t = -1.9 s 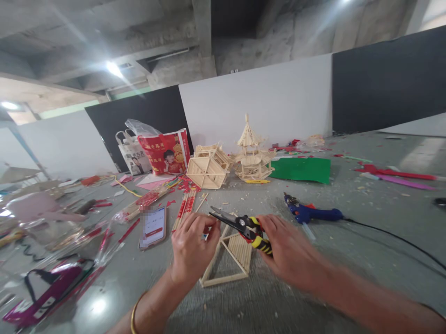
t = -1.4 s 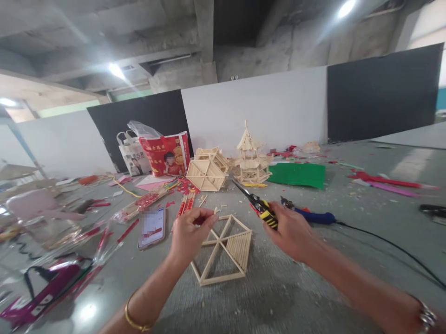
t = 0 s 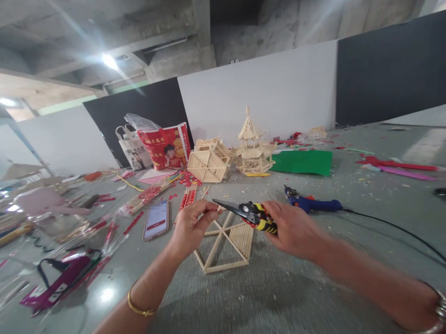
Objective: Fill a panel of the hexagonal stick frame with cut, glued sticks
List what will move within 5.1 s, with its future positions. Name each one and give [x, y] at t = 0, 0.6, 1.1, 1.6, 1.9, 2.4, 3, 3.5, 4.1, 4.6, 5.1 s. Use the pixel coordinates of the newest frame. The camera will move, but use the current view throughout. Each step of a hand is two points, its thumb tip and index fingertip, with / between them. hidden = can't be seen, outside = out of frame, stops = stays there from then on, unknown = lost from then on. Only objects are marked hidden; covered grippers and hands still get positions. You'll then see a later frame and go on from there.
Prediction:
yellow and black snips: [255, 216] [254, 217] [252, 217] [252, 216] [250, 222] [251, 218] [251, 220] [251, 218] [250, 223] stops
right hand: [268, 226]/[260, 213] [266, 227]/[254, 205] [265, 228]/[254, 205] [265, 228]/[256, 208] [264, 233]/[255, 217] [263, 232]/[255, 211] [261, 235]/[253, 215] [261, 232]/[254, 209] [261, 237]/[253, 220] [257, 243]/[248, 228] [258, 244]/[249, 228]

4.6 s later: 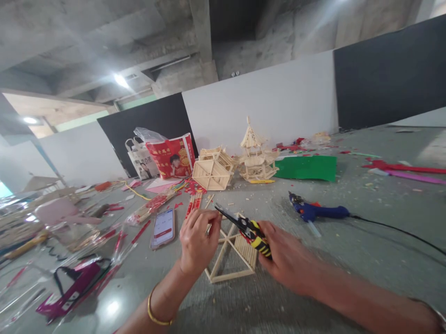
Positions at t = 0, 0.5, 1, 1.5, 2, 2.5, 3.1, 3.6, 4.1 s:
yellow and black snips: [252, 233] [253, 231] [253, 230] [253, 229] [255, 236] [257, 224] [257, 224] [253, 229] [254, 229]
right hand: [263, 249]/[253, 235] [263, 250]/[255, 235] [261, 247]/[253, 228] [263, 247]/[254, 227] [263, 251]/[257, 238] [268, 239]/[258, 219] [268, 241]/[260, 224] [264, 245]/[255, 223] [264, 247]/[254, 227]

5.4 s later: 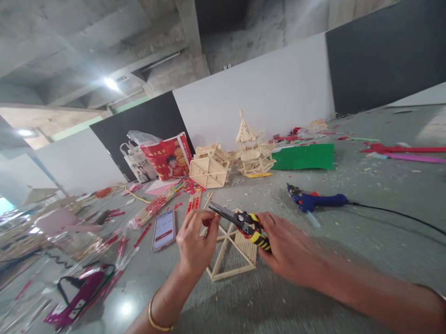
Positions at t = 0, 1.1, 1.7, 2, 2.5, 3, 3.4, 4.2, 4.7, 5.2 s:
yellow and black snips: [252, 227] [262, 203] [270, 209] [269, 211] [270, 212] [271, 213] [271, 213] [263, 209] [260, 213] [260, 213]
short wooden stick: [217, 215] [221, 210] [245, 255] [249, 259] [250, 261] [250, 260] [250, 261] [249, 256] stops
flat hexagonal stick frame: [228, 242] [228, 242] [228, 242] [229, 244] [233, 240] [233, 240] [232, 241] [228, 244] [220, 247] [219, 249]
left hand: [214, 215]/[214, 220] [218, 216]/[219, 219] [240, 253]/[244, 259] [242, 258]/[248, 265] [243, 265]/[249, 273] [246, 268]/[251, 273] [245, 267]/[250, 273] [242, 263]/[247, 269] [239, 260]/[246, 265] [237, 259]/[245, 268]
right hand: [263, 243]/[254, 224] [268, 215]/[271, 207] [267, 220]/[278, 204] [268, 222]/[277, 204] [268, 223]/[279, 204] [269, 223]/[279, 204] [269, 223]/[279, 205] [255, 216]/[268, 203] [251, 231]/[240, 224] [260, 251]/[243, 246]

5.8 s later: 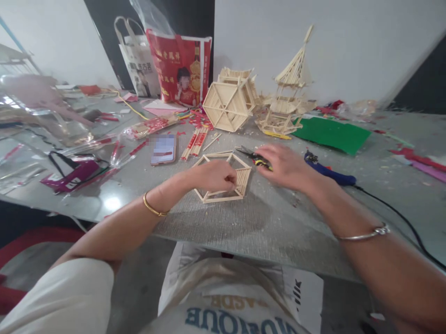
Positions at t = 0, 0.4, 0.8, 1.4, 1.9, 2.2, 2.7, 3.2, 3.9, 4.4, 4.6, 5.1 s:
yellow and black snips: [262, 161] [261, 159] [266, 141] [264, 157] [257, 161] [256, 160] [256, 159] [259, 163] [262, 156] [262, 158] [261, 159] [261, 162]
short wooden stick: [237, 187] [239, 160] [234, 149] [230, 140] [226, 140] [227, 141] [227, 142] [225, 133] [229, 139] [225, 139] stops
left hand: [232, 187]/[232, 192] [238, 163]/[234, 170] [233, 155]/[230, 160] [229, 145]/[228, 143] [227, 142]/[224, 147] [228, 143]/[225, 148] [228, 144]/[225, 148] [226, 139]/[224, 141] [228, 139]/[225, 148] [223, 140]/[221, 141] stops
right hand: [256, 170]/[254, 159] [258, 169]/[267, 166] [266, 158]/[264, 150] [258, 171]/[260, 151] [258, 175]/[260, 156] [257, 177]/[258, 157] [257, 177]/[257, 158] [257, 178]/[255, 168] [264, 174]/[264, 151] [262, 175]/[261, 153] [259, 178]/[257, 157] [257, 180]/[251, 165]

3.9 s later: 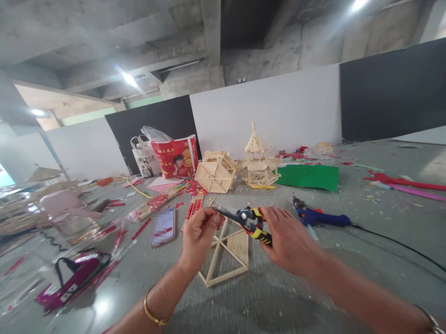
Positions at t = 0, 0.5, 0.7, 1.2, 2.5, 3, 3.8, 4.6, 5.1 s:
right hand: [264, 237]/[256, 213] [263, 239]/[254, 216] [261, 243]/[252, 221] [259, 246]/[249, 230] [262, 239]/[256, 219] [264, 233]/[259, 216] [260, 245]/[251, 225] [263, 236]/[254, 226] [263, 236]/[257, 218]

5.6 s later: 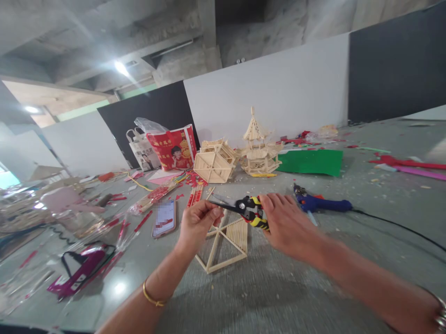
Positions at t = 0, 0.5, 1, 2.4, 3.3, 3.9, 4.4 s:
yellow and black snips: [252, 211] [252, 212] [250, 221] [265, 197] [254, 206] [258, 205] [258, 205]
short wooden stick: [220, 209] [214, 202] [208, 196] [231, 212] [242, 252] stops
left hand: [223, 208]/[220, 214] [213, 206]/[214, 206] [209, 206]/[211, 207] [235, 217]/[231, 219] [239, 255]/[239, 258] [237, 255]/[241, 259] [237, 257]/[239, 262]
right hand: [265, 220]/[257, 203] [260, 227]/[255, 214] [259, 235]/[250, 221] [261, 206]/[272, 193] [250, 214]/[252, 204] [248, 240]/[239, 236] [252, 249]/[243, 245]

